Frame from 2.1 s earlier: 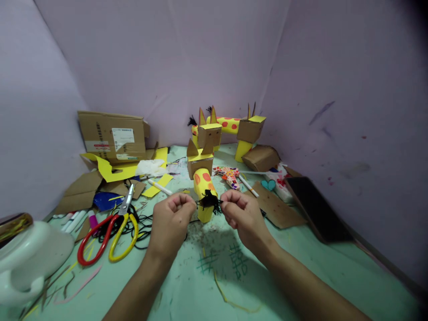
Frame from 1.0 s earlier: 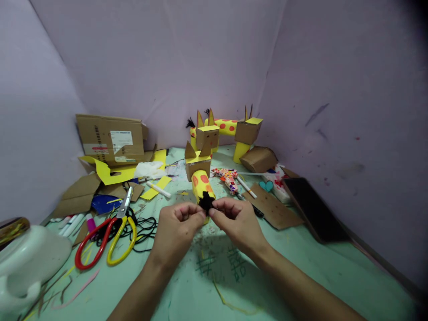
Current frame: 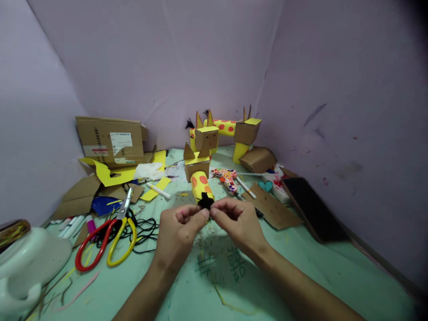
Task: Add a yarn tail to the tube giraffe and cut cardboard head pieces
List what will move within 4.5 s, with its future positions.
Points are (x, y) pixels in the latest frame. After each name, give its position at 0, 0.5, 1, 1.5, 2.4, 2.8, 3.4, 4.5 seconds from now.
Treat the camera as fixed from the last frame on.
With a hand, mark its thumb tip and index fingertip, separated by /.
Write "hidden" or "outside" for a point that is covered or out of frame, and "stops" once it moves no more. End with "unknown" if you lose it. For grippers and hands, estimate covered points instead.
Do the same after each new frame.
left hand: (209, 210)/(205, 223) (204, 209)/(204, 210) (211, 211)/(209, 212) (213, 211)/(209, 217) (212, 209)/(209, 211) (211, 209)/(207, 209) stops
right hand: (211, 210)/(211, 215) (222, 206)/(222, 210) (209, 216)/(210, 217) (213, 206)/(209, 208) (212, 210)/(212, 212) (214, 206)/(212, 209) (214, 210)/(212, 212) (212, 212)/(210, 213)

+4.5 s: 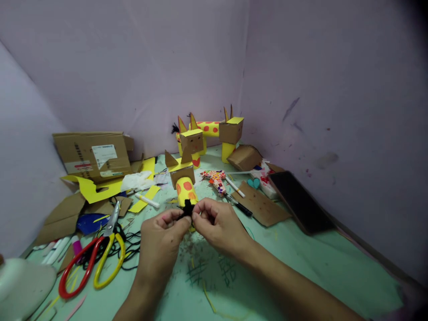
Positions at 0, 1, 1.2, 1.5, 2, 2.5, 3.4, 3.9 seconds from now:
left hand: (192, 218)/(188, 217) (194, 215)/(193, 214) (188, 216)/(186, 214) (183, 217)/(181, 222) (188, 217)/(187, 216) (187, 219)/(186, 221) (191, 218)/(188, 220) (177, 218)/(179, 218)
right hand: (196, 220)/(194, 221) (195, 218)/(195, 218) (197, 213)/(198, 215) (196, 212)/(198, 213) (195, 212)/(197, 215) (195, 217)/(193, 222) (189, 213)/(190, 220) (203, 212)/(201, 213)

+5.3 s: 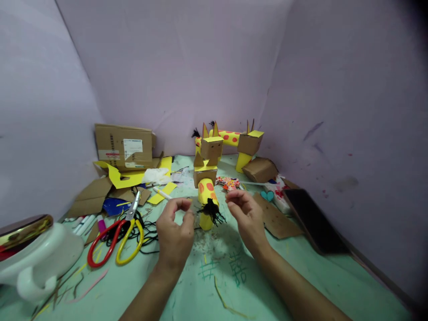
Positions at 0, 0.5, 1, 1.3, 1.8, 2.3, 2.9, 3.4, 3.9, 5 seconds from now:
left hand: (190, 209)/(191, 207) (198, 222)/(205, 197) (197, 212)/(205, 207) (218, 237)/(221, 243) (214, 205)/(210, 222) (211, 217)/(212, 224) (201, 215)/(203, 223) (211, 219)/(213, 227) (204, 215)/(204, 222) (211, 214)/(208, 217)
right hand: (229, 203)/(229, 198) (234, 202)/(226, 190) (214, 208)/(205, 196) (215, 212)/(205, 196) (223, 218)/(212, 197) (219, 208)/(221, 227) (216, 216)/(215, 215) (210, 218)/(210, 218) (214, 214)/(216, 218) (221, 209)/(218, 213)

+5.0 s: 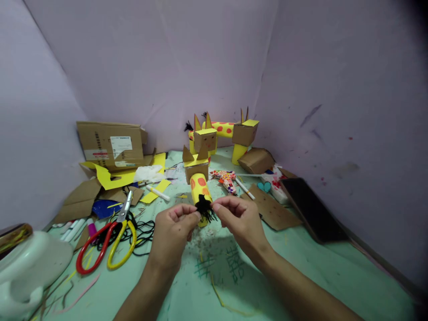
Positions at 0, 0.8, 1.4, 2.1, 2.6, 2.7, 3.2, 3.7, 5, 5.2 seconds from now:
left hand: (202, 212)/(199, 214) (201, 211)/(199, 214) (201, 209)/(199, 210) (208, 214)/(205, 216) (191, 205)/(197, 214) (197, 206)/(197, 217) (204, 213)/(203, 220) (193, 209)/(192, 214) (203, 214)/(203, 219) (198, 212)/(196, 216)
right hand: (213, 206)/(211, 209) (212, 208)/(213, 210) (209, 210)/(212, 212) (207, 214)/(211, 216) (221, 200)/(219, 194) (214, 206)/(212, 204) (203, 214)/(204, 216) (206, 207)/(208, 212) (206, 213)/(207, 216) (209, 208)/(209, 211)

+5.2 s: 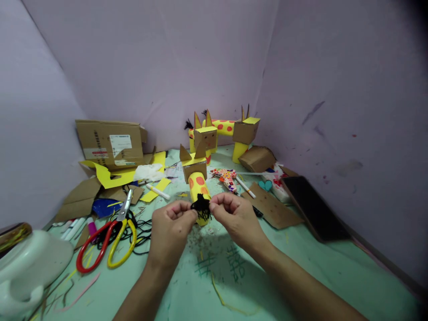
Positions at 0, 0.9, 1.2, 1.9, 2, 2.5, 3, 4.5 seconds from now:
left hand: (198, 211)/(197, 215) (207, 213)/(205, 219) (193, 208)/(191, 211) (204, 213)/(204, 217) (199, 213)/(199, 215) (207, 208)/(208, 217) (206, 210)/(204, 212) (203, 213)/(206, 219)
right hand: (209, 206)/(209, 209) (207, 218)/(208, 217) (218, 204)/(220, 205) (210, 217)/(210, 218) (212, 214)/(214, 215) (213, 215)/(212, 216) (210, 210)/(205, 212) (208, 213)/(206, 215)

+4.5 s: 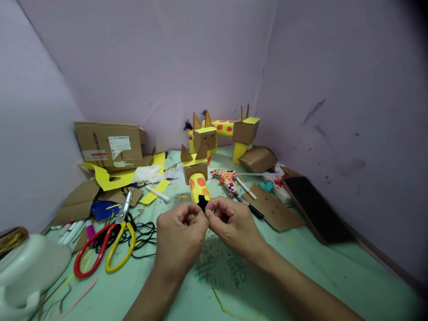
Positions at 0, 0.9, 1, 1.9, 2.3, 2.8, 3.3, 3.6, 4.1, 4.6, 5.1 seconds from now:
left hand: (202, 216)/(205, 222) (208, 212)/(209, 219) (202, 212)/(204, 218) (190, 204)/(190, 218) (195, 207)/(196, 214) (207, 247)/(214, 256) (188, 212)/(187, 230) (188, 253)/(176, 265) (197, 209)/(200, 229) (209, 220)/(202, 234) (212, 233)/(212, 243)
right hand: (208, 216)/(206, 218) (210, 212)/(212, 214) (213, 210)/(213, 212) (222, 198)/(226, 211) (209, 215)/(208, 217) (246, 178)/(233, 200) (217, 208)/(216, 203) (211, 247)/(236, 262) (212, 204)/(211, 210) (213, 220)/(217, 229) (204, 213)/(208, 224)

